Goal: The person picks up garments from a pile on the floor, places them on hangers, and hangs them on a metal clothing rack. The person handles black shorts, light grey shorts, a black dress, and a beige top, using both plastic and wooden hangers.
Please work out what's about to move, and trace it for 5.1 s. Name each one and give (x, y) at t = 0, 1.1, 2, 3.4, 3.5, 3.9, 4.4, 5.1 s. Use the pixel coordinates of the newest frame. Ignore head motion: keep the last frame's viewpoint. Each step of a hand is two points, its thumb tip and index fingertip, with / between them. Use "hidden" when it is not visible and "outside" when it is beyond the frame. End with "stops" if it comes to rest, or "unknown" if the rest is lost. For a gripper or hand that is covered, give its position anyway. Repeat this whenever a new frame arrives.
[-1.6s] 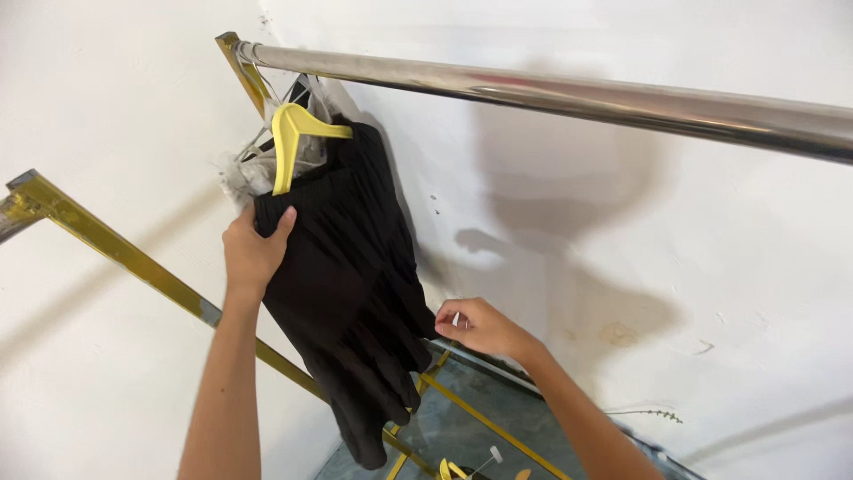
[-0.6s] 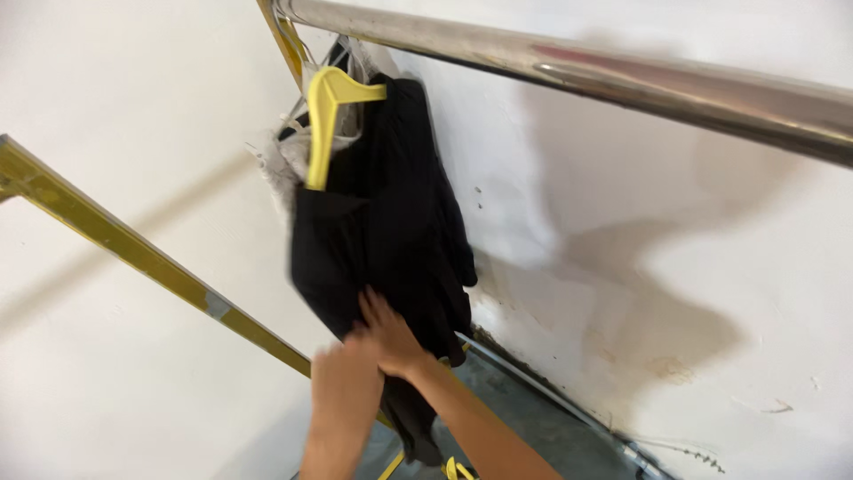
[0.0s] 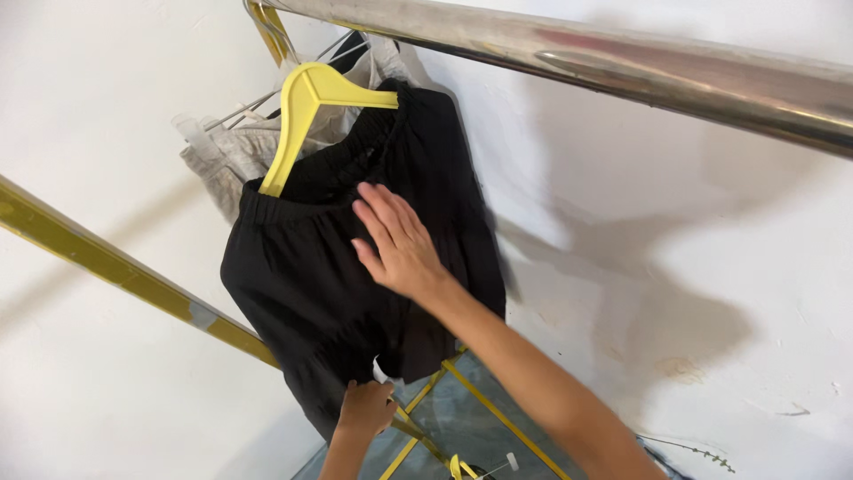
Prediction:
black dress: (360, 267) (401, 243) stops
left hand: (396, 402)/(388, 394) (387, 311)/(374, 283) outside outside outside outside outside outside
right hand: (367, 242)/(374, 205) (409, 269)/(410, 237) outside outside outside outside outside outside

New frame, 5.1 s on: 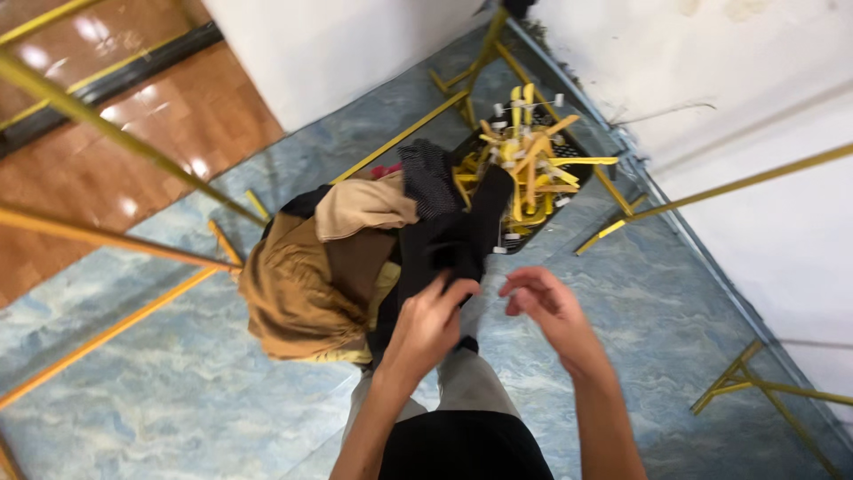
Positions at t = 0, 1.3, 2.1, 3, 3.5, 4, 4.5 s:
black shorts: (446, 260) (591, 182) (577, 179) (564, 186) (534, 153) (537, 176) (527, 187)
left hand: (453, 304)/(474, 283) (579, 254)/(572, 230) (518, 181)/(504, 177) (524, 218)/(519, 201) (533, 199)/(532, 189) (533, 234)/(539, 224) (527, 245)/(530, 234)
right hand: (518, 296)/(509, 283) (587, 255)/(570, 244) (593, 217)/(569, 206) (569, 237)/(544, 223) (555, 191)/(552, 195) (520, 211)/(520, 210) (521, 205)/(522, 207)

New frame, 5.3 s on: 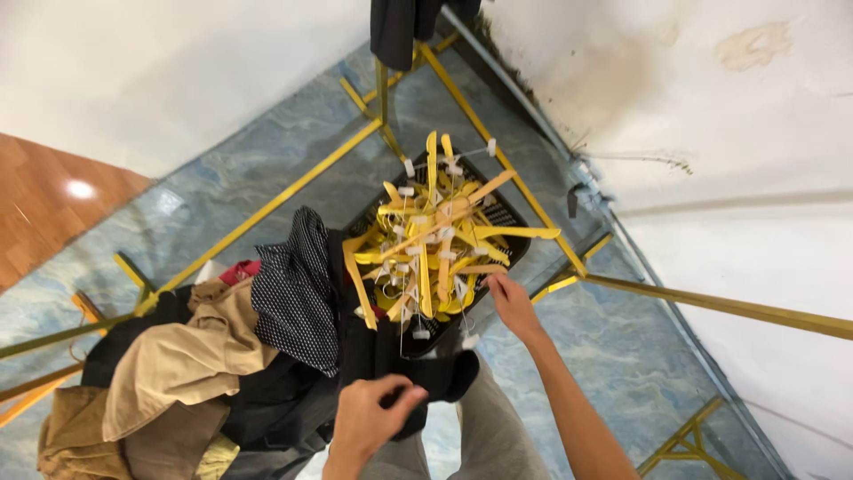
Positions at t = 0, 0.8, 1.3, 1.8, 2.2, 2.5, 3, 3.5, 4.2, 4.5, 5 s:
black shorts: (400, 373) (434, 376) (606, 423) (516, 429) (430, 467) outside outside outside (503, 377) (594, 293) (612, 316)
white clip hanger: (469, 304) (501, 363) (561, 336) (461, 296) (370, 340) (386, 381) (328, 399) (582, 399) (739, 302) (809, 249) (805, 259)
left hand: (418, 393)/(407, 382) (426, 334)/(423, 297) (600, 340)/(615, 330) (453, 288)/(473, 256) (351, 317)/(387, 282) (376, 347)/(408, 315) (444, 419)/(448, 388) outside (425, 340)/(420, 319) (434, 302)/(436, 293) (501, 313)/(514, 291)
right hand: (490, 280)/(487, 285) (575, 342)/(573, 350) (790, 335)/(792, 262) (701, 401)/(742, 329) (574, 447)/(587, 457) outside outside/(165, 403) (532, 464)/(476, 394) (607, 299)/(610, 283) (709, 214)/(711, 205) (710, 229)/(702, 212)

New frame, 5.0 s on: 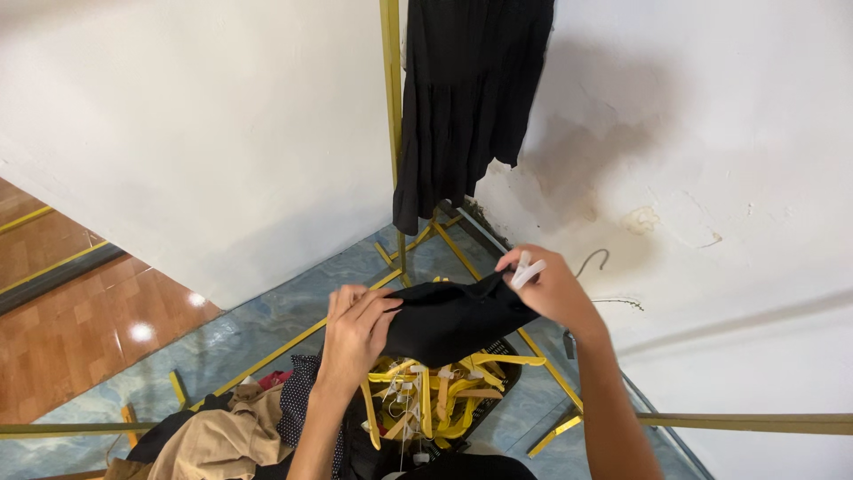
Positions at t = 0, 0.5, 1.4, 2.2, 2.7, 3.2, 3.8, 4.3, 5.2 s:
black shorts: (450, 320) (348, 374) (341, 371) (325, 347) (297, 349) (288, 342) (348, 376) (367, 375) (414, 359)
white clip hanger: (553, 296) (499, 318) (458, 322) (387, 277) (363, 279) (280, 297) (281, 363) (294, 334) (345, 320)
left hand: (392, 313)/(394, 300) (385, 328)/(382, 302) (365, 329)/(365, 314) (312, 288)/(302, 270) (256, 298)/(245, 281) (195, 319)/(148, 306) (328, 334)/(339, 307) (358, 323)/(359, 294) (393, 294)/(394, 282)
right hand: (505, 281)/(498, 272) (434, 284)/(440, 287) (392, 308)/(390, 308) (385, 318)/(399, 296) (386, 297)/(385, 286) (384, 293)/(382, 288) (349, 362)/(353, 346) (385, 336)/(384, 322) (440, 296)/(441, 293)

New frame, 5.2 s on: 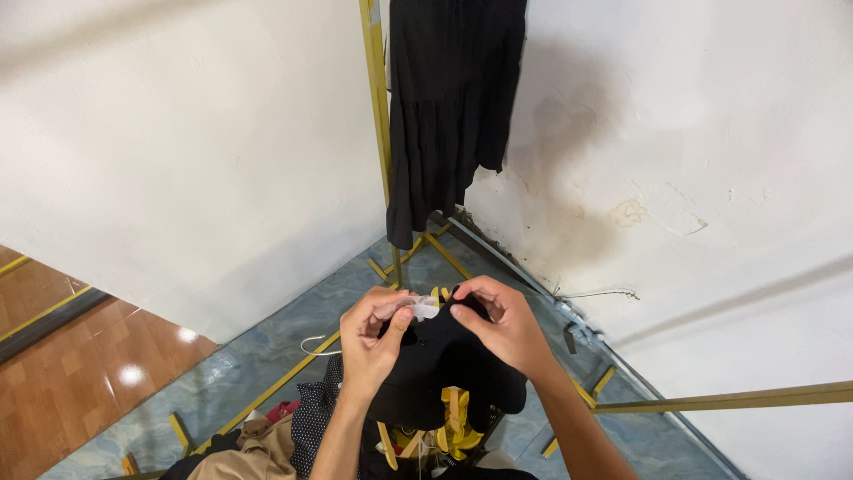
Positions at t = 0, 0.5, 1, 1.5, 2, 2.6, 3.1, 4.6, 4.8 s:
black shorts: (440, 371) (428, 350) (432, 379) (473, 312) (500, 308) (488, 318) (473, 287) (459, 30) (446, 22)
white clip hanger: (367, 340) (362, 345) (371, 359) (453, 287) (512, 257) (516, 266) (505, 209) outside outside
left hand: (411, 308)/(410, 295) (421, 312)/(422, 300) (429, 309)/(424, 290) (387, 306)/(353, 285) (427, 295)/(429, 291) (417, 287)/(434, 290) (411, 218)/(425, 229) outside outside
right hand: (457, 304)/(457, 301) (448, 314)/(443, 300) (443, 316)/(439, 301) (538, 271)/(539, 254) (621, 245)/(624, 227) (622, 264)/(626, 250) (606, 216)/(603, 204) (506, 119)/(497, 117) (491, 123)/(484, 122)

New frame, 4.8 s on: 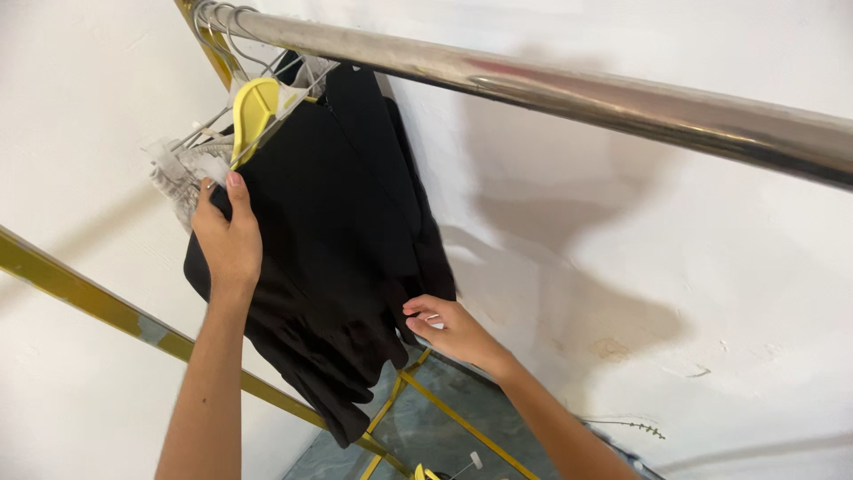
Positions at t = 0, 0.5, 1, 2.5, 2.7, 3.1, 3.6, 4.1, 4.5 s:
black shorts: (327, 207) (323, 234) (351, 228) (351, 228) (351, 228) (351, 228) (351, 228) hidden hidden
white clip hanger: (287, 104) (293, 124) (301, 128) (301, 128) (301, 128) (301, 128) hidden hidden hidden
left hand: (236, 176)/(221, 182) (261, 206)/(258, 209) (339, 210)/(313, 176) (368, 322)/(356, 299) (372, 326)/(360, 298) outside/(381, 425) outside outside outside
right hand: (405, 324)/(402, 311) (317, 252)/(337, 194) (398, 403)/(408, 381) (390, 270)/(388, 257) (397, 305)/(394, 280) (417, 472)/(415, 424) outside outside outside

